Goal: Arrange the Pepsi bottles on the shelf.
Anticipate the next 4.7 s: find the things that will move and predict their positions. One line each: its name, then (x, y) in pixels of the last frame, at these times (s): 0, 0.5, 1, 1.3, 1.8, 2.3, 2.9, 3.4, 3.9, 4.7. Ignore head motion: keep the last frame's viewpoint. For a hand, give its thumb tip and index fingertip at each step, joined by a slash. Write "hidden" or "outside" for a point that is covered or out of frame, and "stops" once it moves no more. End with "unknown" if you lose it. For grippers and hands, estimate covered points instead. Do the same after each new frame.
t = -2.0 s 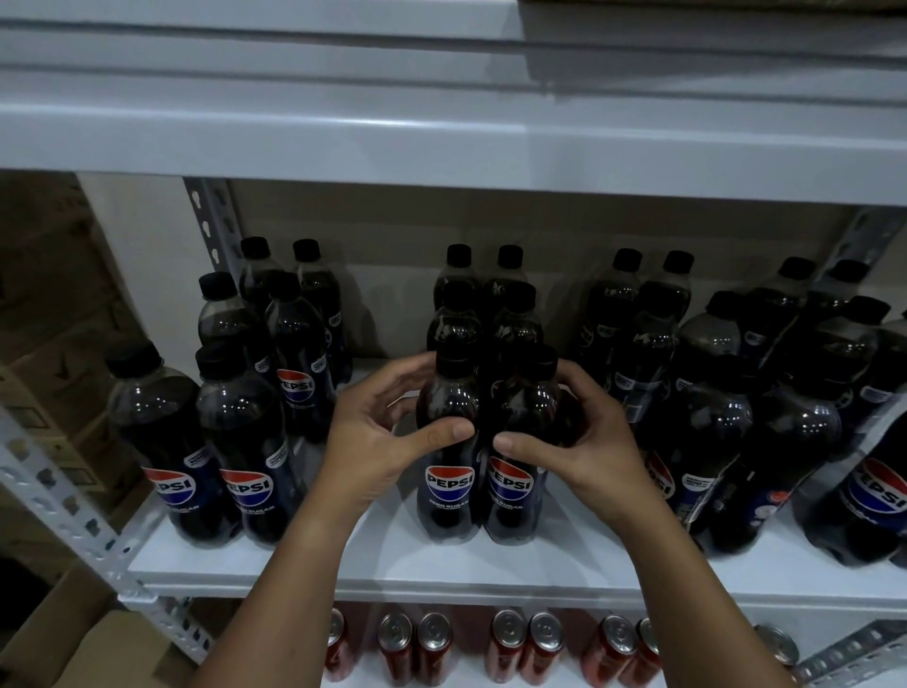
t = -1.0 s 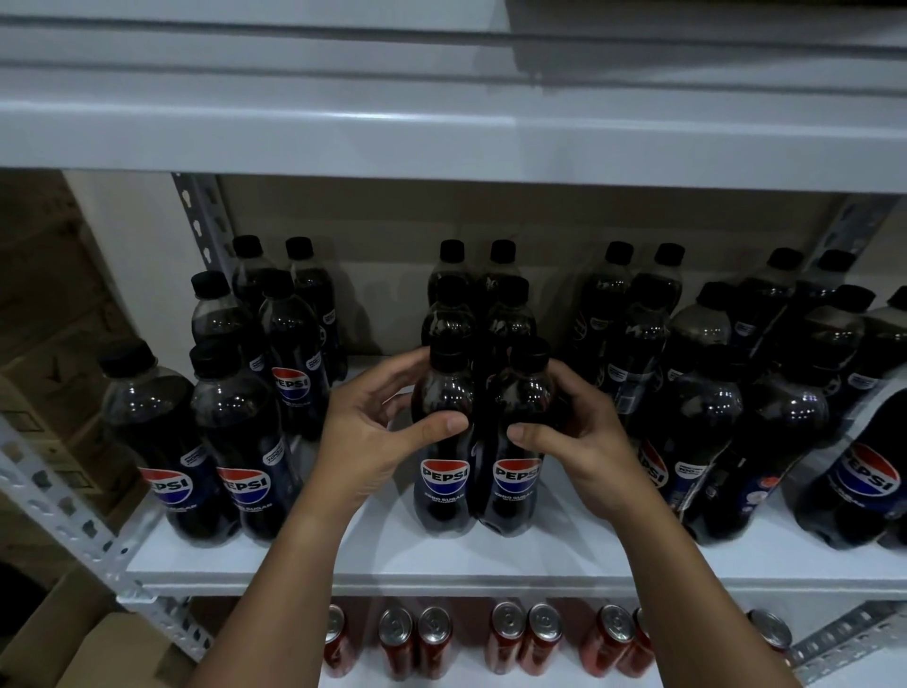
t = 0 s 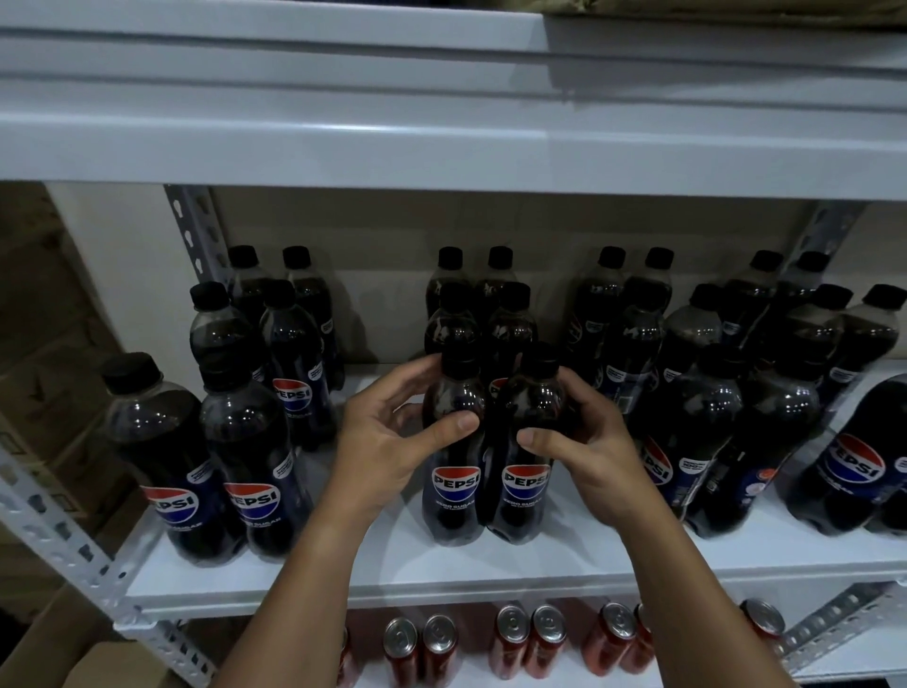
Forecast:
Pepsi bottle: (595, 305) (595, 305) (595, 305) (595, 305) (595, 305) (593, 287) stops
left hand: (472, 422)/(450, 356) (470, 374)/(454, 328) (686, 268)/(686, 259) (663, 247)/(690, 236) (589, 272)/(585, 254) (603, 281)/(603, 262) (597, 302)/(598, 276) (587, 305)/(577, 281) (600, 312)/(577, 281) (594, 318)/(578, 281)
right hand: (518, 428)/(524, 371) (524, 420)/(550, 341) (682, 264)/(670, 221) (726, 253)/(705, 230) (690, 247)/(681, 238) (659, 290)/(663, 270) (651, 287)/(646, 275) (648, 290)/(642, 281) (650, 295)/(650, 285) (656, 294)/(654, 273)

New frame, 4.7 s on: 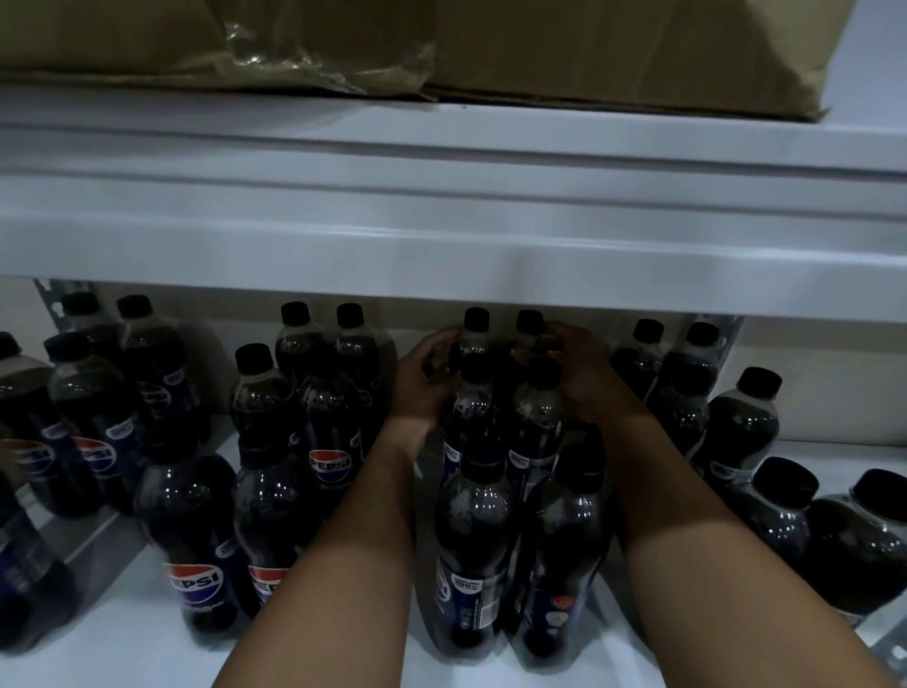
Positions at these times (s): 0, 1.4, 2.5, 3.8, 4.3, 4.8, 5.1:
Pepsi bottle: (469, 416) (470, 408) (469, 414) (474, 414) (478, 414) (480, 434) (480, 434)
left hand: (464, 382)/(453, 341) (473, 419)/(462, 366) (468, 454)/(449, 389) (476, 460)/(461, 427) (478, 461)/(464, 427) (425, 499)/(428, 466) (468, 589)/(440, 509)
right hand: (522, 361)/(522, 338) (532, 418)/(537, 375) (513, 439)/(531, 391) (538, 478)/(544, 437) (551, 469)/(545, 446) (610, 523)/(585, 488) (536, 620)/(575, 534)

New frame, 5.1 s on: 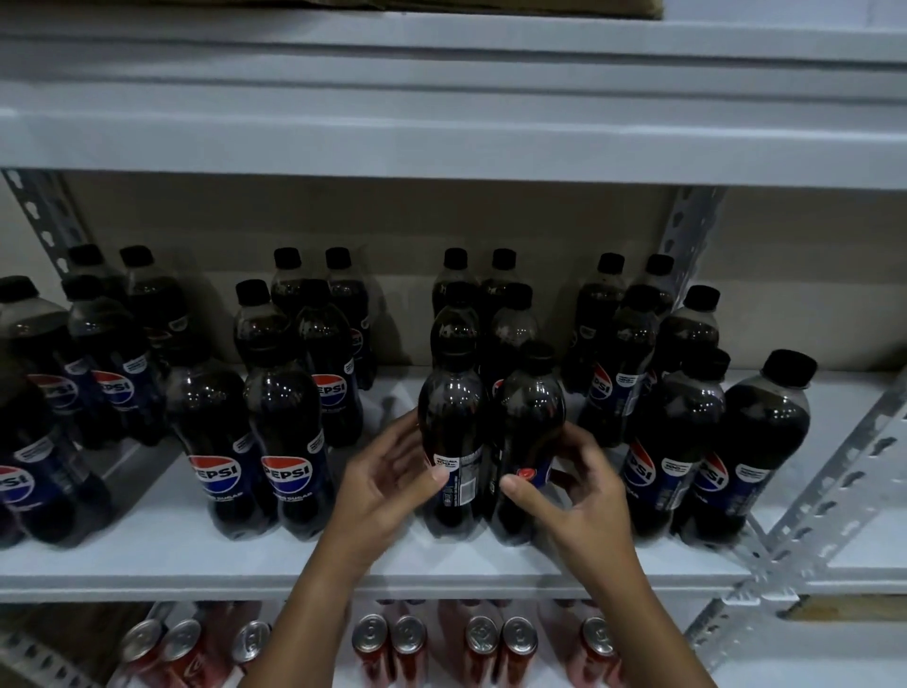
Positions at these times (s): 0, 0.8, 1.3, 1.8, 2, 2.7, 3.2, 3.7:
Pepsi bottle: (452, 440) (451, 440) (454, 439) (454, 440) (455, 441) (453, 442) (444, 445) (516, 510)
left hand: (449, 474)/(425, 416) (468, 513)/(437, 422) (467, 513)/(440, 423) (466, 512)/(441, 424) (464, 516)/(439, 425) (475, 513)/(441, 427) (467, 448)/(423, 359) (596, 350)/(596, 291)
right hand: (504, 485)/(539, 426) (496, 511)/(547, 416) (497, 509)/(542, 417) (502, 516)/(542, 419) (507, 515)/(541, 423) (505, 518)/(539, 425) (512, 496)/(571, 383) (704, 399)/(750, 327)

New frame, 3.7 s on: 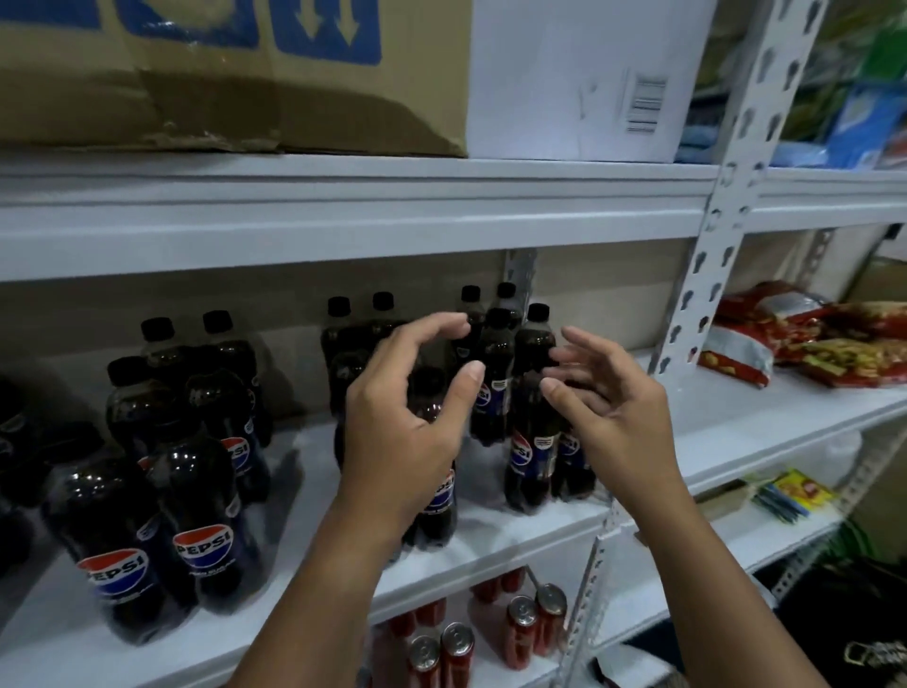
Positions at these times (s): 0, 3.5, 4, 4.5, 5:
Pepsi bottle: (468, 315) hidden hidden (493, 300) (493, 301)

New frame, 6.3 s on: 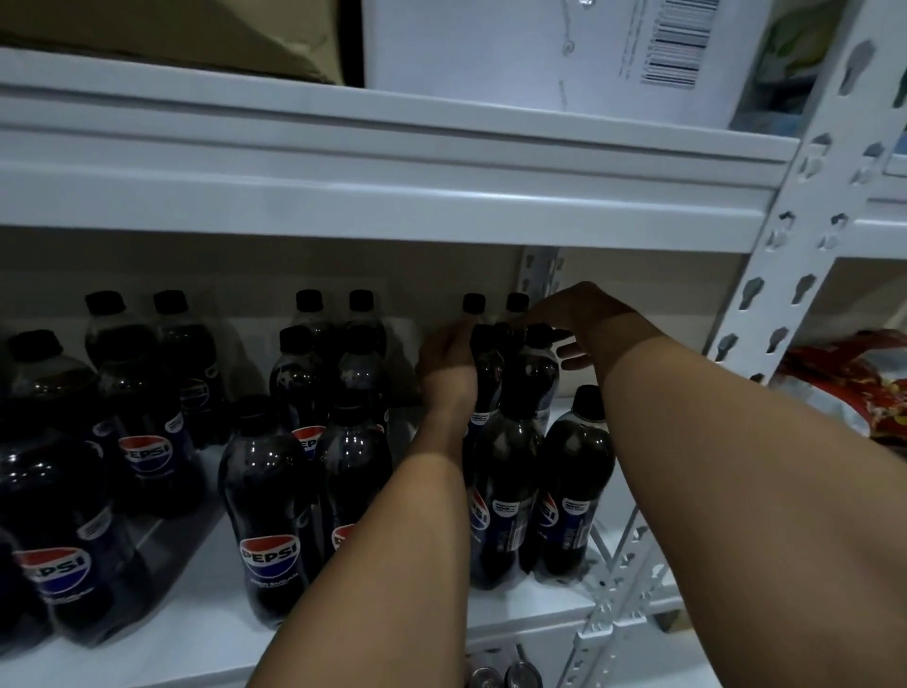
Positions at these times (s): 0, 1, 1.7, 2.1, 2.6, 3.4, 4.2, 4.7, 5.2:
Pepsi bottle: (485, 376) (476, 395) (478, 388) stops
Pepsi bottle: (572, 482) (572, 482) (572, 482) (572, 482) (572, 482) (569, 502) (574, 498) (574, 490) (576, 478)
left hand: (473, 323)/(485, 330) (472, 371)/(473, 355) (495, 385)/(475, 357) (496, 392)/(474, 360) (464, 400)/(456, 379) (492, 451)/(495, 429) (517, 499)/(490, 454) (539, 549)/(487, 466) (548, 559)/(498, 469)
right hand: (507, 325)/(532, 328) (512, 341)/(530, 324) (528, 350)/(536, 334) (515, 351)/(535, 326) (521, 337)/(553, 331) (568, 389)/(564, 354) (582, 403)/(602, 369) (583, 401)/(613, 362) (581, 441)/(631, 379)

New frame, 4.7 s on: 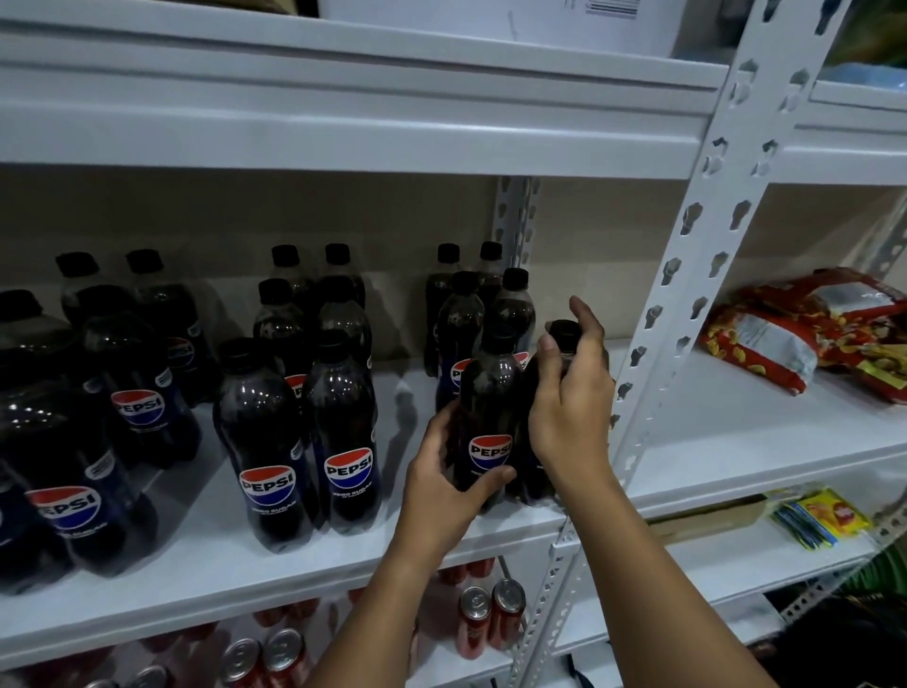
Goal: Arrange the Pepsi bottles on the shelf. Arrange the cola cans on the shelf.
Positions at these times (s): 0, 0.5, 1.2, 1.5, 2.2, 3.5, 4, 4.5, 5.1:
left hand: (514, 470)/(466, 402) (522, 477)/(476, 402) (523, 480)/(472, 401) (485, 502)/(440, 433) (444, 593)/(446, 573) (440, 493)/(443, 480) (444, 483)/(441, 474) stops
right hand: (550, 333)/(577, 297) (549, 370)/(593, 311) (544, 377)/(599, 324) (531, 437)/(590, 379) (482, 591)/(476, 576) unknown

